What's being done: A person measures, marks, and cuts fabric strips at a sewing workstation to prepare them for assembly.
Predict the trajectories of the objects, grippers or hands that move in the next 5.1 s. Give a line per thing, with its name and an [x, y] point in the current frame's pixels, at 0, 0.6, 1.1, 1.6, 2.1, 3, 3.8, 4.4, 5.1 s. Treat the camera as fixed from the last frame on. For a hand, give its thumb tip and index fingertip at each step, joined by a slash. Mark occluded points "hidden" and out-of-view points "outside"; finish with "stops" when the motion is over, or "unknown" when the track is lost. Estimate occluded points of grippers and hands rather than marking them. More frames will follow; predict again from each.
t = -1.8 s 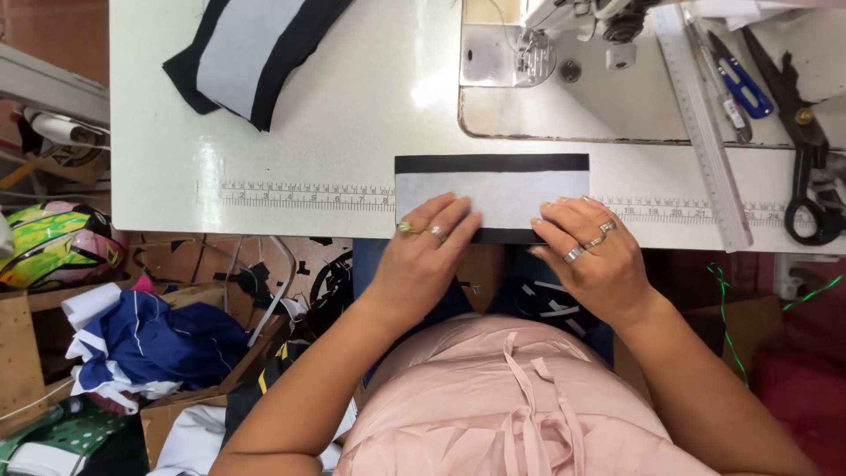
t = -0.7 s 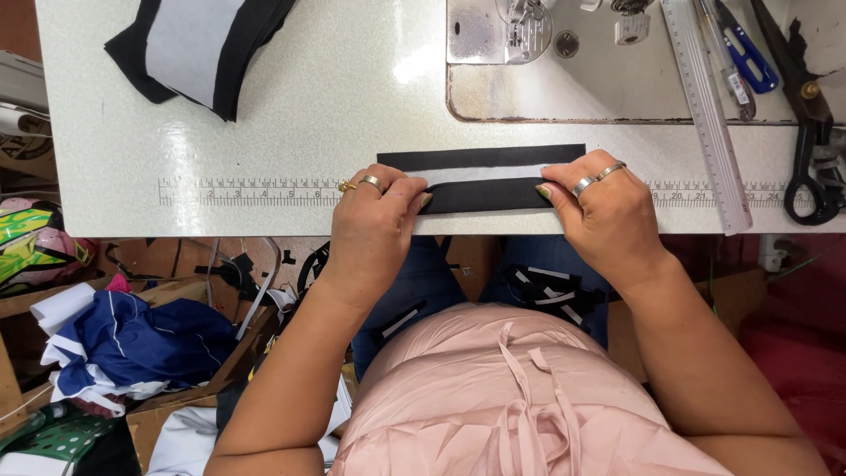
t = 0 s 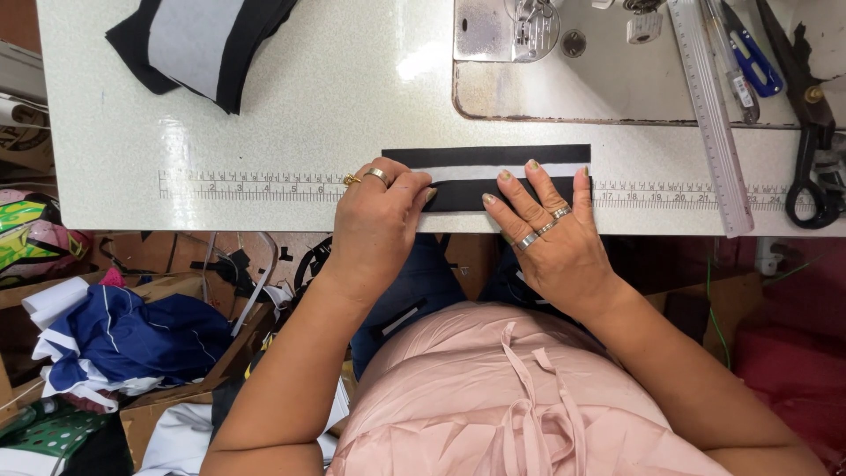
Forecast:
black fabric strip with white interfacing: [486, 178] [487, 177] [487, 177] [488, 180] [488, 179] [511, 207] [502, 202] stops
left hand: [425, 187]/[423, 181] [424, 187]/[423, 179] [439, 182]/[443, 163] [490, 266]/[445, 192] [480, 259]/[468, 195] [474, 203]/[467, 216] [435, 193]/[435, 183] [436, 190]/[433, 182] [462, 226]/[502, 203]
right hand: [507, 228]/[483, 197] [506, 231]/[481, 200] [501, 234]/[481, 198] [503, 235]/[483, 200] [561, 238]/[556, 196] [548, 206]/[548, 215] [571, 203]/[566, 194] [568, 197]/[565, 189] [565, 198]/[549, 181]

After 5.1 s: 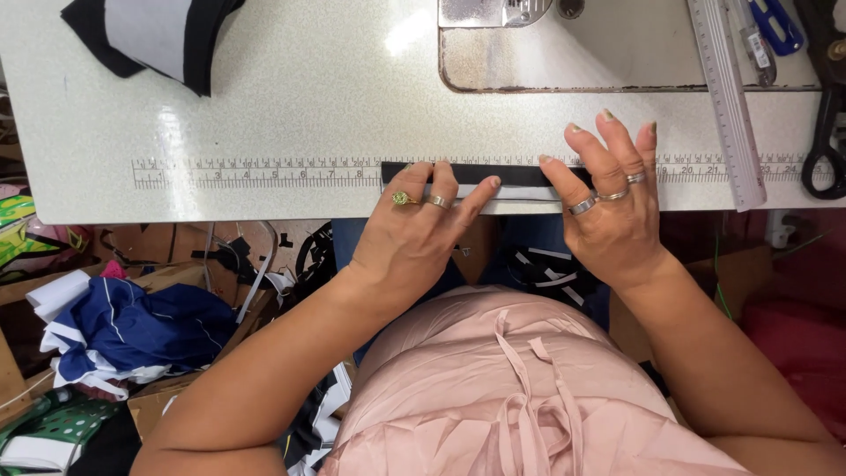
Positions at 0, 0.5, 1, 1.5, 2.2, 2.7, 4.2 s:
black fabric strip with white interfacing: [492, 181] [491, 186] [491, 183] [494, 181] [486, 179] [487, 173] [436, 129]
metal ruler: [723, 83] [723, 83] [723, 83] [723, 83] [723, 83] [723, 83] [680, 93]
left hand: [452, 207]/[492, 182] [471, 212]/[471, 159] [487, 264]/[461, 172] [481, 254]/[480, 182] [448, 249]/[431, 164] [444, 245]/[433, 165] [447, 175]/[419, 101]
right hand: [560, 174]/[543, 156] [486, 237]/[484, 180] [486, 236]/[486, 178] [526, 250]/[547, 177] [447, 266]/[454, 187] [580, 249]/[600, 191] [676, 201]/[698, 153]

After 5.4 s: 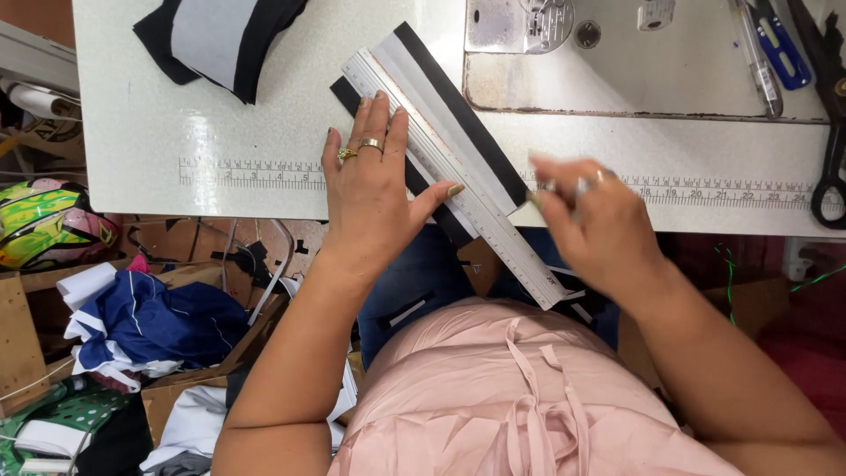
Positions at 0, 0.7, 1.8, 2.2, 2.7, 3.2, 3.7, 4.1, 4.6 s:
clear pen: [757, 56] [757, 56] [757, 56] [757, 56] [757, 56] [757, 56] [679, 114] [484, 89] [453, 53]
right hand: [537, 195]/[531, 161] [505, 171]/[490, 150] [521, 168]/[501, 140] [520, 167]/[501, 142] [539, 158]/[530, 132] [787, 80]/[779, 57] [698, 136]/[655, 137] [472, 87]/[466, 99] [433, 55]/[418, 43]

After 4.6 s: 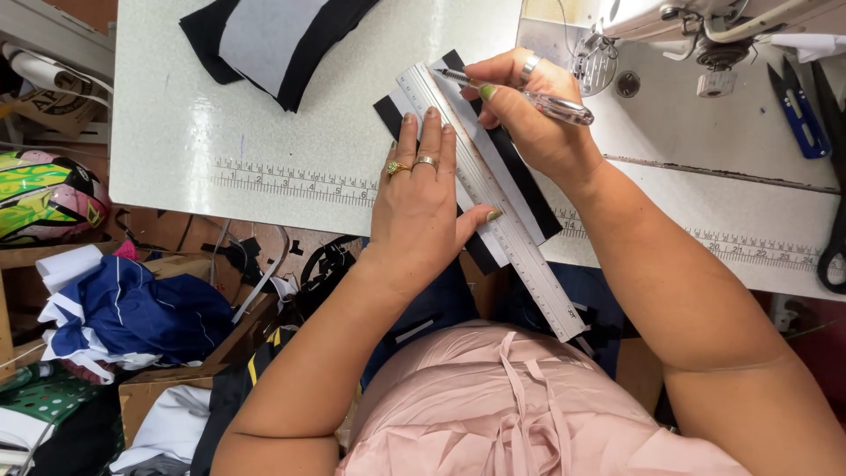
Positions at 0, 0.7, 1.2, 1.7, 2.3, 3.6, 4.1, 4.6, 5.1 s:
black fabric strip with white interfacing: [468, 163] [471, 163] [475, 164] [470, 166] [473, 176] outside outside stops
black fabric strip with white interfacing: [275, 26] [275, 26] [275, 26] [275, 26] [275, 26] [275, 26] [275, 26] outside [430, 100]
metal ruler: [490, 202] [487, 197] [486, 198] [488, 199] [490, 198] [724, 169] stops
clear pen: [516, 94] [562, 169] [585, 169] [514, 98] [587, 332] outside outside outside [777, 150]
left hand: [492, 211]/[447, 129] [491, 212]/[447, 127] [492, 210]/[447, 126] [493, 210]/[446, 128] [492, 208]/[445, 122] [574, 248]/[589, 140] [345, 73]/[354, 46] [341, 19]/outside [405, 135]/[414, 106]
right hand: [486, 89]/[471, 75] [533, 164]/[507, 149] [538, 159]/[520, 136] [477, 92]/[464, 78] [573, 320]/[548, 262] outside unknown

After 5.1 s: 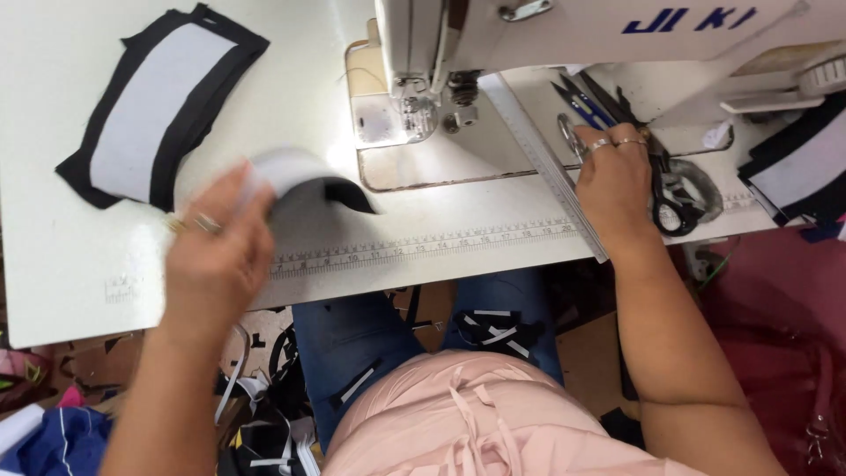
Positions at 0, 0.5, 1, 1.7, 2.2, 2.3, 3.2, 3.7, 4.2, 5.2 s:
black fabric strip with white interfacing: [284, 178] [296, 262] [308, 252] [332, 256] [329, 256] [331, 254] [347, 261] [317, 215] [318, 244] [402, 250]
clear pen: [576, 143] [579, 168] stops
large black tailor scissors: [644, 148] [644, 145] [679, 222] [469, 293] [471, 296] [474, 297] [458, 280] [567, 353] [525, 312] [635, 132]
left hand: [260, 212]/[259, 188] [352, 262]/[344, 229] [375, 257]/[356, 209] [392, 262]/[366, 218] [394, 262]/[367, 216] [396, 263]/[369, 216] [411, 276]/[388, 229] [340, 284]/[375, 248] [360, 255]/[362, 241] [459, 281]/[447, 255]
right hand: [602, 159]/[582, 129] [676, 217]/[680, 158] [722, 289]/[704, 246] [501, 375]/[496, 309] [498, 370]/[495, 320] [501, 369]/[496, 326] [474, 345]/[479, 307] [629, 409]/[591, 359] [583, 391]/[549, 332] [579, 225]/[582, 195]

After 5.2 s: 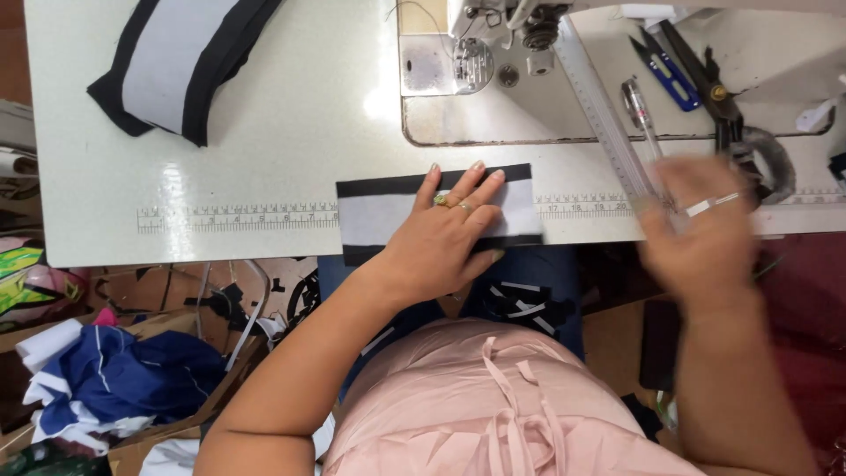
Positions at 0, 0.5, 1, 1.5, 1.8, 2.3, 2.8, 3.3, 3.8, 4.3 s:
left hand: [496, 255]/[486, 225] [384, 248]/[383, 236] [374, 207]/[369, 203] [375, 209]/[370, 203] [375, 208]/[369, 202] [426, 242]/[426, 201] [415, 273]/[391, 211] [400, 214]/[405, 179] [409, 238]/[409, 232] [388, 232]/[392, 226]
right hand: [638, 208]/[648, 174] [496, 240]/[491, 231] [498, 202]/[496, 200] [495, 208]/[479, 191] [439, 248]/[408, 219] [439, 252]/[413, 219] [508, 255]/[497, 211] [482, 212]/[467, 157] [494, 230]/[492, 234] [510, 226]/[496, 224]

